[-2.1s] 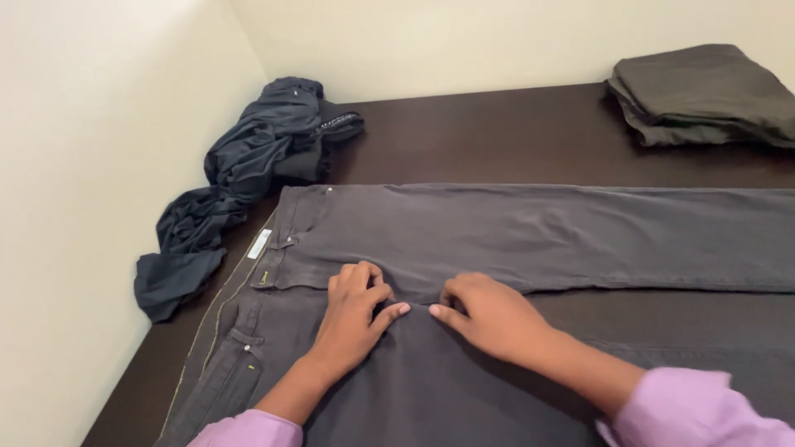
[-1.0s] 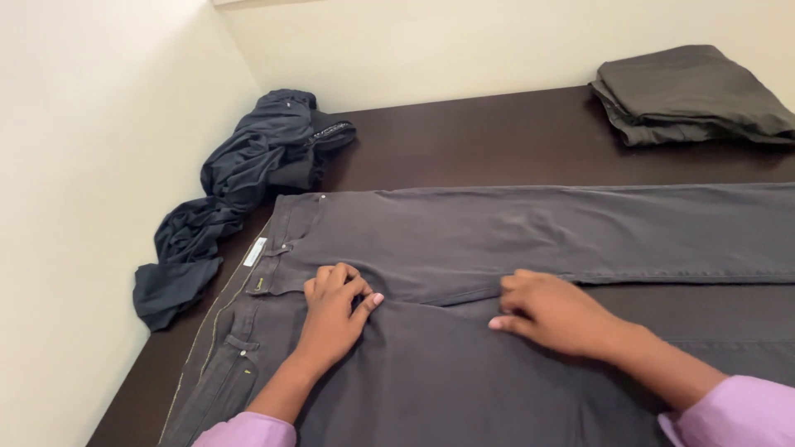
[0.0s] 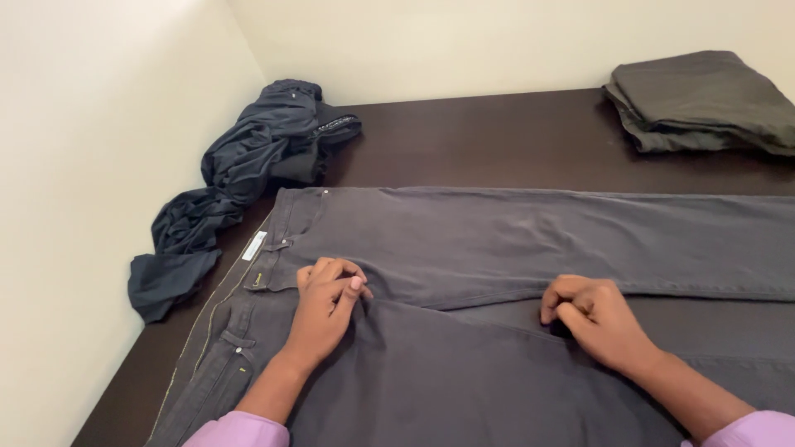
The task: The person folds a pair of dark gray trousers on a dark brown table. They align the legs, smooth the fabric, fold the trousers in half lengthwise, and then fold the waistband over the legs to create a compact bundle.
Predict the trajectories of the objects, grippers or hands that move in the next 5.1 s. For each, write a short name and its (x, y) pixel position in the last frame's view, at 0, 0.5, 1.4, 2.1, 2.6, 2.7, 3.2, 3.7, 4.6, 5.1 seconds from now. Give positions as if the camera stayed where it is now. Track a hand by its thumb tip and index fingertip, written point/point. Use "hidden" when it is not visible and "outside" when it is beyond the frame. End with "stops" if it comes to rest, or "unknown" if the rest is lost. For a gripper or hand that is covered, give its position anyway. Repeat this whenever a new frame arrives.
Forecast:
dark gray trousers: (453, 279) (445, 283) (429, 296) (434, 290) (400, 276) (395, 272) (385, 272) (390, 274) (392, 279) (396, 278)
left hand: (362, 280)/(365, 298) (351, 287)/(366, 298) (265, 272)/(256, 265) (266, 260)/(262, 262) (261, 270)/(264, 260) (259, 272)/(264, 259) (265, 271)/(269, 255) (266, 271)/(267, 255) (271, 270)/(268, 265) (274, 271)/(271, 267)
right hand: (562, 305)/(576, 326) (580, 293)/(553, 286) (552, 309)/(538, 290) (548, 284)/(543, 277) (260, 276)/(259, 268) (263, 271)/(261, 261) (259, 279)/(241, 253) (272, 262)/(271, 255) (258, 289)/(252, 282) (268, 291)/(259, 282)

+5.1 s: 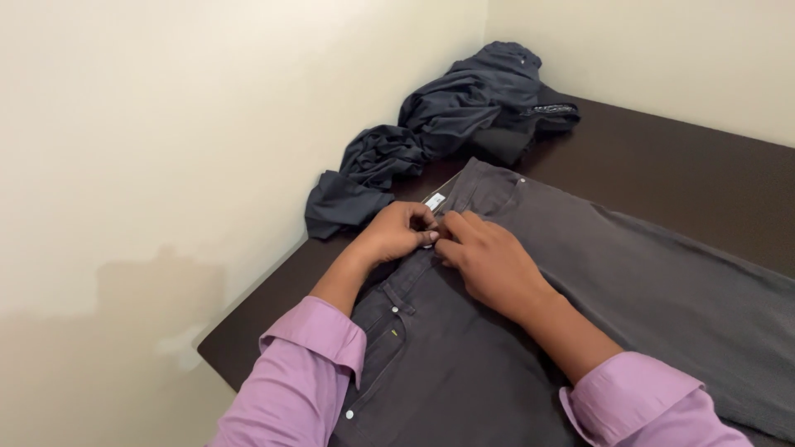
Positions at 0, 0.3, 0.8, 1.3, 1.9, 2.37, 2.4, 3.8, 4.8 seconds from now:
dark gray trousers: (584, 313) (583, 307) (587, 307) (587, 306) (589, 312) (590, 316) (590, 315) (599, 305) (615, 292)
right hand: (448, 263)/(444, 251) (452, 266)/(444, 257) (456, 267)/(443, 256) (464, 268)/(444, 255) (456, 272)/(449, 261) (460, 269)/(451, 263) (460, 270)/(452, 264) (469, 274)/(466, 271) (490, 281)/(481, 281)

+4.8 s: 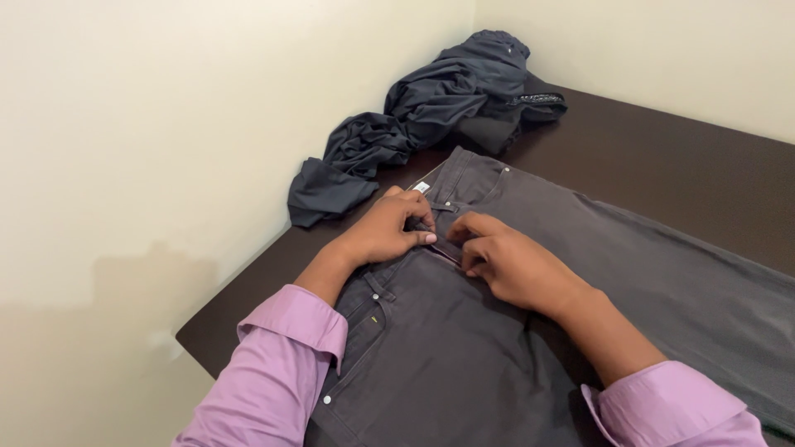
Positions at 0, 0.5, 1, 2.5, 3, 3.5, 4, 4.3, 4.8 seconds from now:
dark gray trousers: (602, 283) (605, 277) (607, 275) (592, 287) (609, 302) (617, 295) (613, 297) (605, 298) (550, 339)
left hand: (432, 243)/(429, 231) (433, 244)/(429, 231) (433, 243)/(429, 232) (448, 222)/(444, 211) (484, 278)/(480, 265) (488, 285)/(479, 272) (483, 284)/(477, 271) (486, 283)/(476, 272) (486, 284)/(477, 277)
right hand: (479, 273)/(471, 273) (484, 277)/(482, 276) (489, 280)/(491, 281) (492, 279)/(475, 271) (496, 271)/(494, 261) (495, 273)/(496, 263) (494, 270)/(498, 259) (495, 270)/(496, 257) (506, 277)/(506, 261)

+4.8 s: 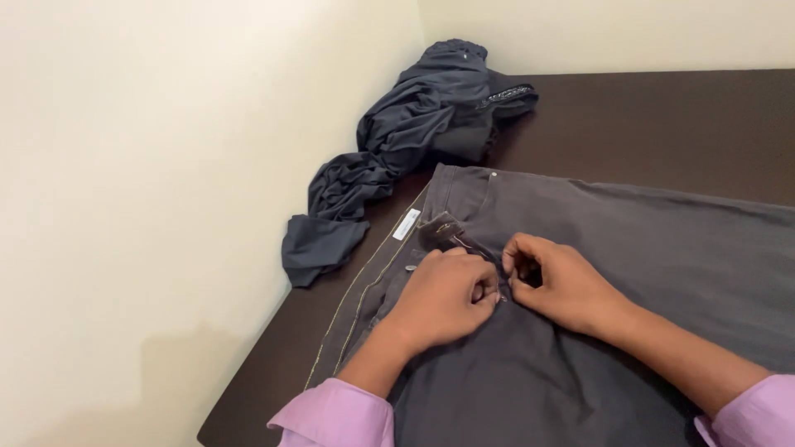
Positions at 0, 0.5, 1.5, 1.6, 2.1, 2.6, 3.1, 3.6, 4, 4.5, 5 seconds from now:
dark gray trousers: (578, 345) (594, 352) (589, 367) (589, 366) (592, 365) (589, 366) (589, 366) (591, 365) (593, 363) (592, 357) (579, 342)
left hand: (497, 302)/(486, 297) (488, 299)/(476, 294) (483, 293)/(471, 286) (482, 292)/(471, 286) (477, 290)/(465, 284) (452, 281)/(441, 274) (442, 280)/(431, 272) (424, 276)/(413, 272) (419, 273)/(409, 272) (399, 247)/(391, 251) (411, 271)/(402, 264)
right hand: (516, 288)/(511, 270) (509, 289)/(505, 278) (504, 309)/(516, 302) (505, 309)/(516, 303) (508, 307)/(518, 302) (505, 308)/(516, 304) (506, 309)/(516, 304) (507, 309)/(517, 302) (506, 307)/(515, 300) (508, 305)/(513, 295) (445, 283)/(438, 249)

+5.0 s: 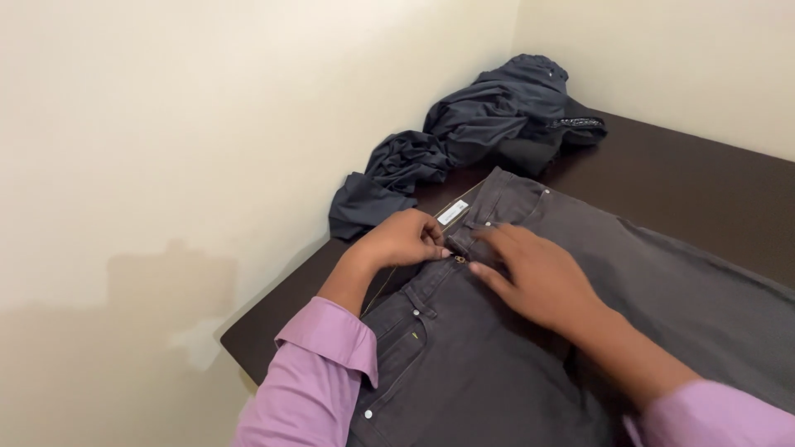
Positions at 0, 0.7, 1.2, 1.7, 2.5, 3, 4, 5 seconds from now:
dark gray trousers: (590, 366) (597, 320) (598, 323) (604, 324) (604, 327) stops
left hand: (444, 258)/(437, 249) (454, 252)/(452, 244) stops
right hand: (477, 274)/(479, 242) (466, 246)/(470, 239) (466, 249)/(464, 236) (458, 264)/(459, 247) (455, 270)/(462, 248) (471, 249)/(476, 247) (465, 259)/(477, 258) (465, 260)/(478, 258)

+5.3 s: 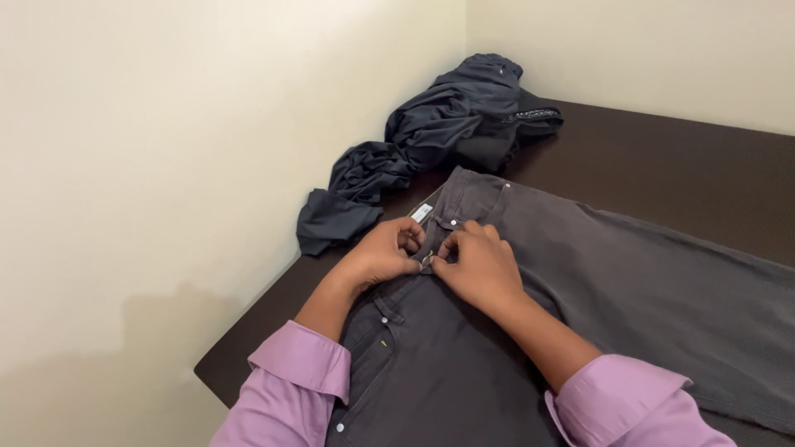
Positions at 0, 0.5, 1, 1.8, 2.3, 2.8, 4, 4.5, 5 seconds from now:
dark gray trousers: (574, 317) (580, 302) (577, 307) (581, 305) (580, 307) (580, 310) (578, 315) (576, 329) (586, 327)
left hand: (419, 270)/(424, 243) (427, 268)/(434, 229) (433, 280)/(440, 231) (436, 278)/(438, 257) (431, 268)/(436, 254) (422, 259)/(429, 252) (438, 249)/(425, 232) (412, 244)/(413, 220) (435, 241)/(445, 206)
right hand: (434, 264)/(446, 261) (441, 257)/(451, 264) (442, 263)/(447, 264) (442, 266)/(456, 267) (439, 266)/(452, 269) (435, 271)/(452, 272) (446, 247)/(456, 262) (614, 288)/(610, 241) (704, 289)/(725, 246)

